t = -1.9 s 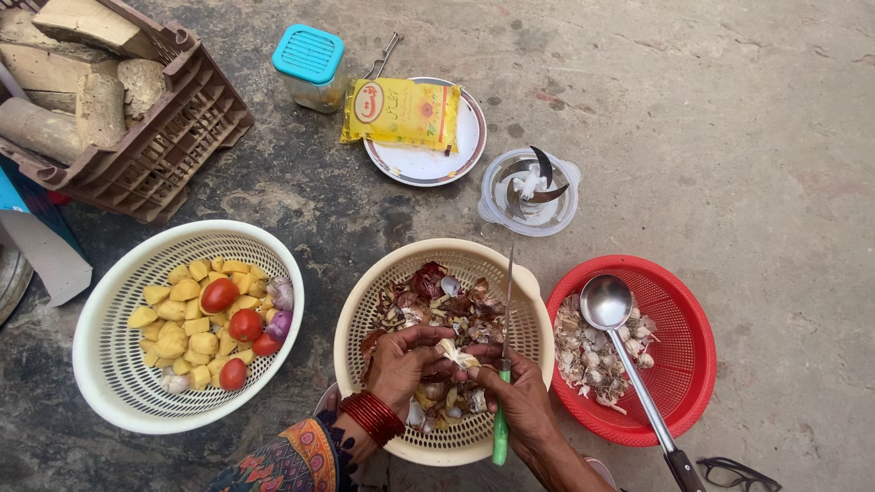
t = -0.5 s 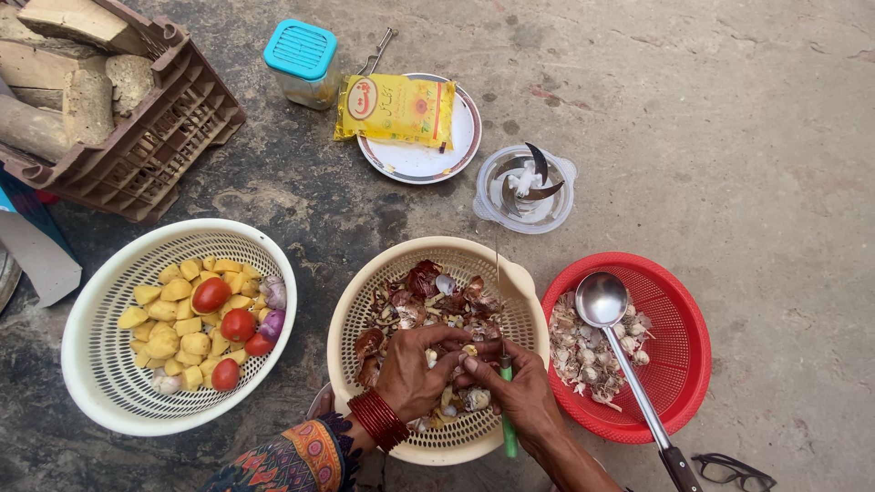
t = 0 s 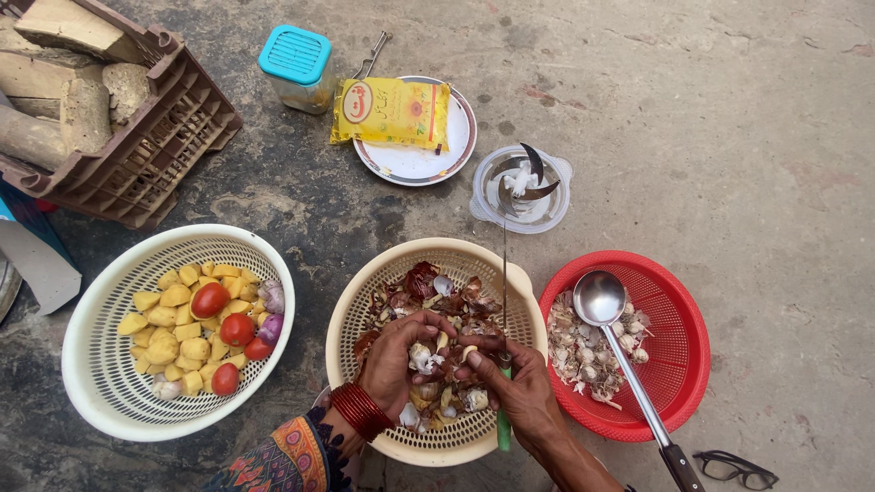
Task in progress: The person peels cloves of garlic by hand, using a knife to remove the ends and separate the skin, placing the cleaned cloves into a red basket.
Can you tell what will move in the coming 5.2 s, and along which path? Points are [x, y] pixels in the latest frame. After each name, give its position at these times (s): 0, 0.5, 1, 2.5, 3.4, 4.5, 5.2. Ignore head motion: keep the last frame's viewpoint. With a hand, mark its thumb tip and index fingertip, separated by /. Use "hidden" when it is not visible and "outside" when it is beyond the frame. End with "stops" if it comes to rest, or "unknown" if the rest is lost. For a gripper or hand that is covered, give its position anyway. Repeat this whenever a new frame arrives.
green-handled knife: [505, 342] [506, 330] [474, 330] [498, 334] [550, 324] [550, 321] [543, 322]
partial garlic bulb: [421, 358] [431, 347] [424, 357] [407, 345] [428, 346] hidden hidden
garlic clove: [468, 353] [469, 340] [464, 349] [455, 332] [485, 347] stops
left hand: [433, 328]/[447, 332] [470, 346]/[478, 334] [461, 354]/[467, 351] [445, 339]/[446, 333] [473, 339]/[477, 342] [481, 355]/[462, 356] [482, 351]/[462, 354]
right hand: [471, 356]/[463, 344] [488, 346]/[488, 347] [472, 352]/[489, 352] [474, 354]/[473, 339] [498, 353]/[493, 340] [495, 354]/[491, 334] [492, 355]/[488, 333]

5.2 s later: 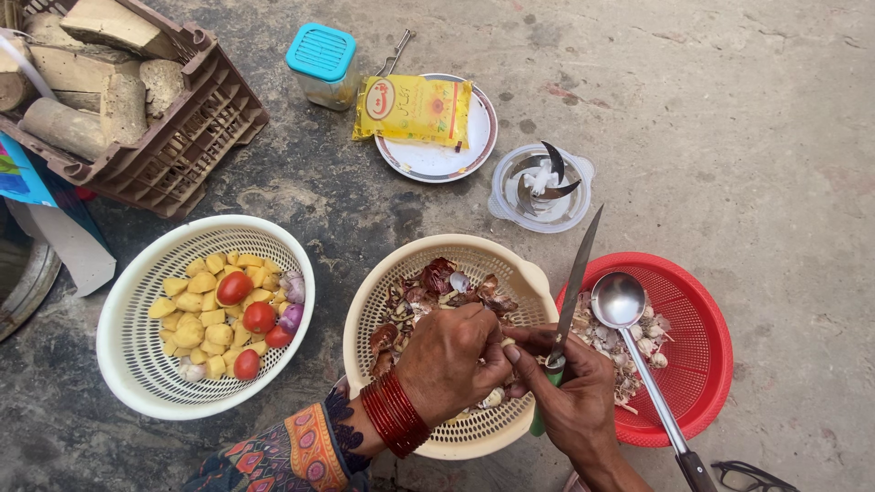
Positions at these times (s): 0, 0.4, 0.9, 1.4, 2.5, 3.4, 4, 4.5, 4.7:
green-handled knife: [565, 323] [552, 330] [546, 346] [547, 345] [555, 349] [571, 341] [558, 346] stops
partial garlic bulb: hidden hidden [451, 329] hidden [463, 358] hidden hidden hidden hidden
left hand: [501, 349]/[481, 351] [499, 352]/[484, 356] [479, 332]/[479, 345] [492, 348]/[486, 350] [490, 354]/[484, 336] [508, 351]/[499, 351] [505, 347]/[491, 348] [469, 317]/[473, 330] [462, 333]/[448, 348]

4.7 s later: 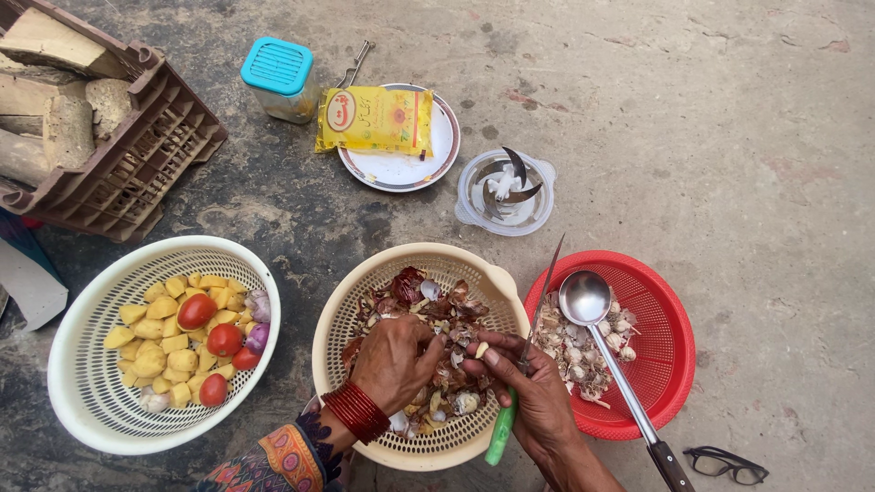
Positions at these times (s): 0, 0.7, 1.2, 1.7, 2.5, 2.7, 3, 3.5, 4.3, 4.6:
green-handled knife: [524, 353] [508, 335] [491, 358] [511, 374] [504, 336] [492, 338] [506, 350] [513, 347] [475, 341] [472, 345]
partial garlic bulb: hidden hidden hidden hidden [451, 363] [446, 361] [439, 358] [426, 354] [430, 367] [422, 365]
garlic clove: [481, 350] [431, 332] [390, 195] [390, 181] [383, 166] stops
left hand: [433, 341]/[420, 357] [438, 332]/[433, 330] [392, 194]/[388, 196] [389, 178]/[389, 183] [445, 346]/[456, 314] [452, 359]/[467, 287] [434, 339]/[465, 313] [470, 367]/[466, 355] [469, 366]/[471, 361] [465, 363]/[466, 354]
right hand: [490, 354]/[482, 337] [479, 340]/[477, 354] [487, 386]/[491, 362] [505, 399]/[507, 380] [471, 354]/[469, 343] [465, 355]/[464, 353] [478, 355]/[472, 352] [480, 354]/[482, 354] [481, 350]/[469, 353] [477, 352]/[465, 388]

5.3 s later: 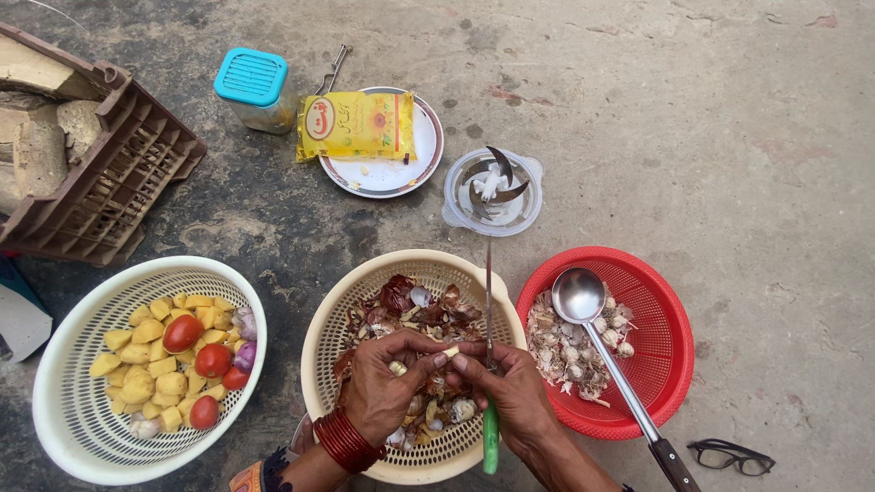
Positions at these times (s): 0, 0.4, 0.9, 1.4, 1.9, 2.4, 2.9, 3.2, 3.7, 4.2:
green-handled knife: [489, 355] [512, 355] [509, 355] [513, 355] [520, 352] [517, 360] [525, 357] [524, 366] [474, 385] [517, 363]
partial garlic bulb: [396, 368] [408, 366] [417, 368] [428, 367] hidden hidden hidden hidden hidden hidden
garlic clove: [450, 351] [460, 351] [467, 352] [468, 349] [465, 356] [461, 360] [473, 348] [468, 355] [465, 357] [461, 359]
left hand: [443, 359]/[445, 350] [452, 357]/[453, 349] [454, 347]/[449, 348] [456, 342]/[451, 338] [457, 359]/[456, 352] [453, 364]/[445, 365] [446, 347]/[447, 354] [452, 351]/[444, 356] [467, 377]/[447, 378] [455, 357]/[449, 362]
right hand: [460, 363]/[457, 353] [469, 356]/[464, 345] [463, 361]/[462, 346] [464, 360]/[471, 330] [470, 365]/[473, 350] [470, 369]/[468, 350] [476, 356]/[476, 334] [471, 366]/[483, 322] [465, 388]/[461, 326] [464, 373]/[468, 334]

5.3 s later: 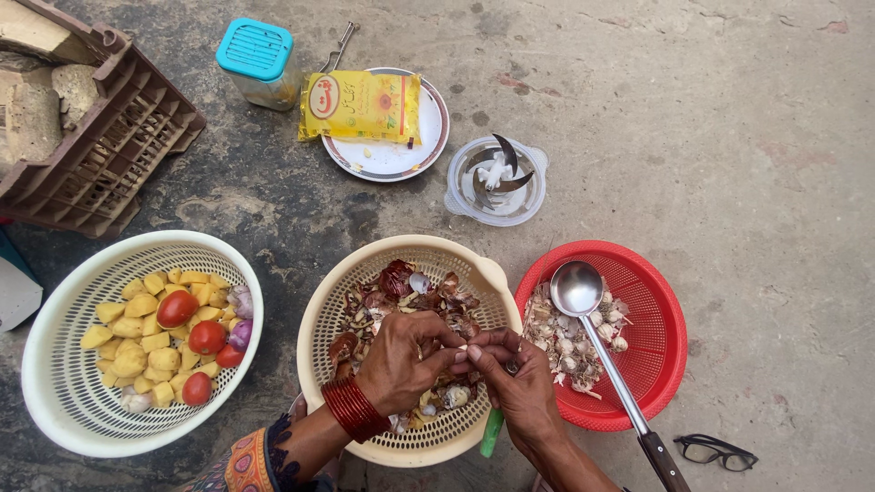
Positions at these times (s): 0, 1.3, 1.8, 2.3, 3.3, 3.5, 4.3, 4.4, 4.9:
green-handled knife: [513, 358] [514, 330] hidden hidden [513, 253] [502, 315] [500, 305] [495, 307] [494, 350]
partial garlic bulb: hidden hidden [254, 224] [318, 341] [461, 291] [461, 335] [450, 327] [443, 326] [454, 365]
left hand: [461, 354]/[456, 349] [365, 195]/[373, 207] [269, 170]/[279, 172] [312, 322]/[331, 316] [471, 293]/[497, 227] [468, 348]/[478, 303] [439, 322]/[445, 308] [431, 321]/[440, 300] [348, 219]/[346, 193]
right hand: [473, 352]/[472, 343] [518, 361]/[517, 334] unknown

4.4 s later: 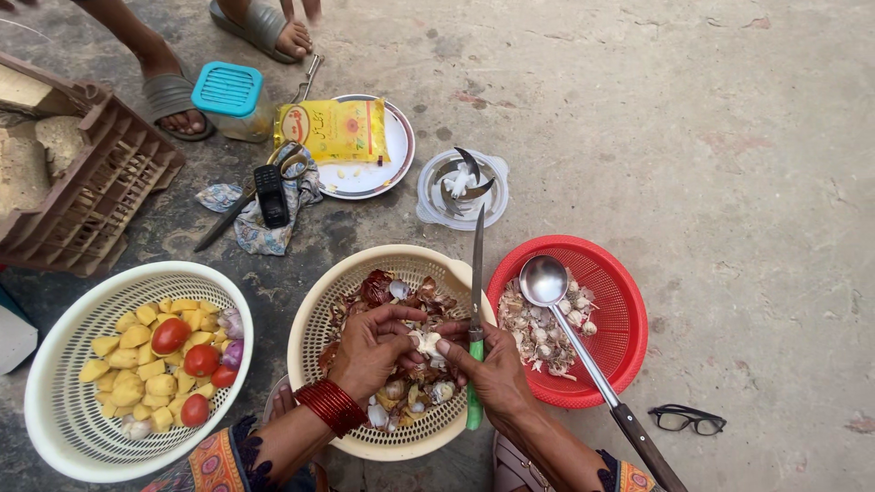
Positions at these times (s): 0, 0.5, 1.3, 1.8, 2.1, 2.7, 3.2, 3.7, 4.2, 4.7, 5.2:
green-handled knife: [476, 321] [478, 362] [475, 368] [479, 366] [483, 357] [481, 336] [471, 342] [478, 339] [476, 335] [475, 342] [471, 348]
partial garlic bulb: [428, 343] [441, 380] [447, 398] [448, 397] [444, 379] [436, 353] [427, 366] [435, 355] [430, 360] [436, 361] [421, 358]
black mobile phone: [272, 195] [272, 195] [258, 214] [275, 227] hidden hidden hidden hidden hidden hidden hidden
blue-grey patterned cloth: [262, 225] [262, 225] [262, 225] [266, 208] [271, 214] [261, 227] stops
left hand: [416, 339]/[424, 318] [332, 248]/[330, 224] [282, 232]/[269, 234] [254, 210]/[230, 194] [280, 238]/[278, 219] [434, 357]/[438, 345] [434, 367]/[439, 354] [426, 349]/[429, 340] [415, 347]/[431, 339] [433, 367]/[441, 345] [423, 355]/[423, 346]
right hand: [437, 346]/[439, 333] [452, 378]/[443, 370] [452, 391]/[443, 389] [457, 391]/[446, 387] [454, 381]/[450, 371] [445, 363]/[452, 353] [440, 357]/[441, 361] [443, 348]/[441, 347] [447, 361]/[441, 349] [449, 368]/[448, 358] [441, 383]/[445, 377]

